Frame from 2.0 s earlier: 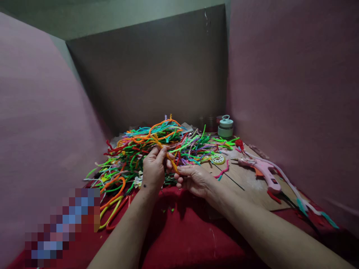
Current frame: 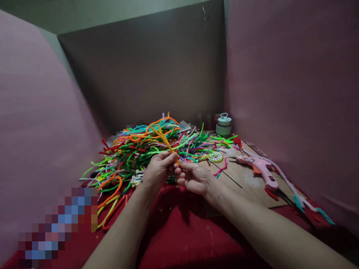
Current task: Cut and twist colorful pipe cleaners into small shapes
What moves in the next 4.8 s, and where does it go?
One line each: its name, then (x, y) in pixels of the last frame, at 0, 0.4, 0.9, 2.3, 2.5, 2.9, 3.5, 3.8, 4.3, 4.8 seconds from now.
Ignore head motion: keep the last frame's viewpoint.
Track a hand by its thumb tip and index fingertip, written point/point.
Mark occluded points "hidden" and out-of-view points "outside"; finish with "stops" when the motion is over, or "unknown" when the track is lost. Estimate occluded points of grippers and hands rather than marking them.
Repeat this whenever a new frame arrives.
orange pipe cleaner: (169, 148) (170, 147) (170, 147) (172, 149) (172, 149) (172, 150) (168, 156) stops
left hand: (179, 155)/(178, 159) (179, 156)/(178, 157) (180, 155)/(178, 157) (181, 156)/(178, 164) (181, 156)/(177, 163) (181, 157)/(177, 161) (177, 153)/(169, 156) (177, 154)/(172, 158) (177, 154)/(170, 156) (177, 154)/(173, 162)
right hand: (177, 164)/(177, 163) (180, 159)/(179, 159) (177, 162)/(178, 161) (179, 165)/(178, 173) (178, 166)/(179, 173) (177, 168)/(181, 172) (174, 174)/(177, 177) (173, 169)/(177, 172) (172, 170)/(177, 173) (171, 173)/(176, 175)

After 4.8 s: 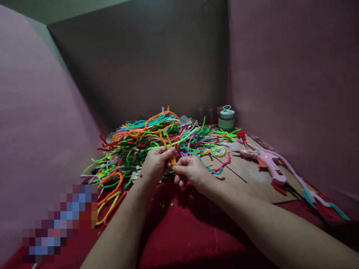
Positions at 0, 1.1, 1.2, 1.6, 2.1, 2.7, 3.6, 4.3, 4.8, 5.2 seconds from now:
orange pipe cleaner: (171, 149) (171, 150) (171, 150) (173, 149) (173, 149) (173, 149) (178, 152) (169, 165) (170, 158) (171, 156)
left hand: (177, 148)/(174, 157) (179, 154)/(176, 159) (179, 154)/(176, 159) (180, 153)/(178, 159) (180, 152)/(178, 158) (181, 151)/(177, 155) (180, 159)/(179, 162) (174, 163)/(166, 168) (173, 158)/(175, 154) (175, 162)/(172, 166)
right hand: (172, 168)/(177, 170) (176, 163)/(180, 166) (177, 163)/(180, 166) (179, 163)/(181, 165) (179, 163)/(182, 165) (179, 161)/(181, 162) (181, 164)/(182, 165) (179, 163)/(177, 170) (177, 159)/(175, 161) (176, 165)/(175, 166)

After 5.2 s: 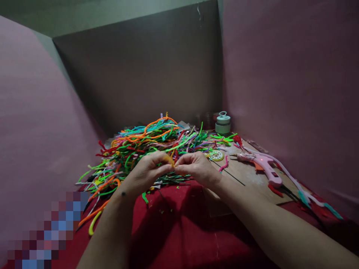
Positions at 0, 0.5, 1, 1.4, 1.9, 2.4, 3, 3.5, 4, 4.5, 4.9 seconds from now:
orange pipe cleaner: (171, 161) (176, 152) (181, 151) (182, 155) (181, 169) (176, 171) (179, 174) (179, 172) (179, 165) stops
left hand: (175, 166)/(172, 170) (177, 157)/(174, 165) (177, 158)/(178, 163) (177, 159)/(174, 164) (175, 164)/(173, 168) (176, 167)/(173, 170) (179, 162)/(173, 163) (179, 161)/(173, 162) (178, 160)/(173, 161) (178, 160)/(173, 161) (179, 160)/(179, 165)
right hand: (176, 169)/(175, 170) (176, 163)/(177, 165) (179, 159)/(180, 162) (180, 160)/(178, 161) (179, 166)/(178, 167) (176, 171)/(177, 173) (171, 170)/(178, 174) (171, 171)/(180, 171) (172, 171)/(181, 171) (173, 172)/(174, 174) (175, 173)/(173, 175)

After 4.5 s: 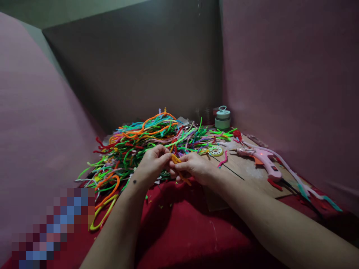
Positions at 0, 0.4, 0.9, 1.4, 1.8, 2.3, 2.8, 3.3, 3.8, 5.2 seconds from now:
orange pipe cleaner: (177, 162) (179, 162) (179, 158) (177, 158) (177, 159) (177, 163) (177, 172) (183, 146) (189, 147) (179, 147)
left hand: (176, 155)/(171, 157) (177, 155)/(177, 160) (176, 152)/(176, 158) (175, 150)/(175, 157) (175, 152)/(175, 156) (176, 154)/(175, 159) (178, 156)/(176, 159) (188, 158)/(182, 167) (192, 163)/(183, 173) (176, 153)/(177, 146)
right hand: (171, 168)/(172, 170) (173, 169)/(172, 170) (177, 164)/(177, 164) (179, 159)/(177, 164) (176, 165)/(174, 166) (174, 163)/(175, 169) (174, 167)/(172, 173) (180, 149)/(177, 150) (184, 150)/(185, 148) (181, 156)/(179, 152)

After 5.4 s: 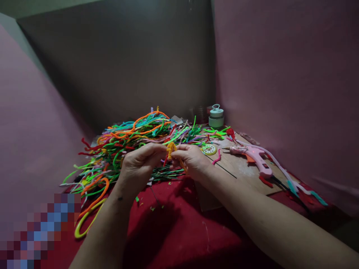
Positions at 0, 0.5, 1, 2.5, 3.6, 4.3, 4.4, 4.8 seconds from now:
orange pipe cleaner: (171, 149) (172, 153) (172, 153) (174, 149) (175, 149) (176, 149) (176, 150) (178, 157)
left hand: (166, 154)/(168, 153) (167, 159)/(169, 163) (169, 163)/(169, 166) (173, 157)/(171, 162) (166, 164)/(172, 162) (177, 157)/(174, 159) (178, 156)/(175, 161) (175, 158)/(172, 163)
right hand: (171, 157)/(170, 153) (172, 159)/(176, 158) (174, 160)/(176, 160) (175, 155)/(174, 151) (172, 153)/(173, 149) (173, 155)/(174, 152) (173, 154)/(174, 151) (173, 146)/(176, 151)

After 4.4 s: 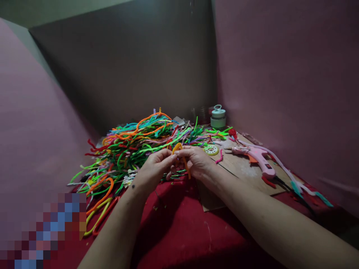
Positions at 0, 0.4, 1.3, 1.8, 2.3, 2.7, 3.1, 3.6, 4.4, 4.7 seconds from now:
orange pipe cleaner: (178, 150) (180, 157) (169, 150) (172, 147) (173, 144) (173, 144) stops
left hand: (180, 156)/(177, 161) (177, 158)/(174, 163) (165, 150)/(166, 151) (170, 152)/(168, 153) (171, 153)/(170, 153) (170, 154)/(171, 154) (171, 155)/(172, 154) (173, 154)/(171, 154) stops
right hand: (175, 155)/(176, 152) (175, 146)/(178, 151) (164, 168)/(165, 169) (166, 162)/(167, 162) (175, 145)/(179, 147) (175, 145)/(180, 147) (175, 145)/(180, 147) (174, 147)/(179, 149) (172, 151)/(173, 153) (175, 151)/(175, 153)

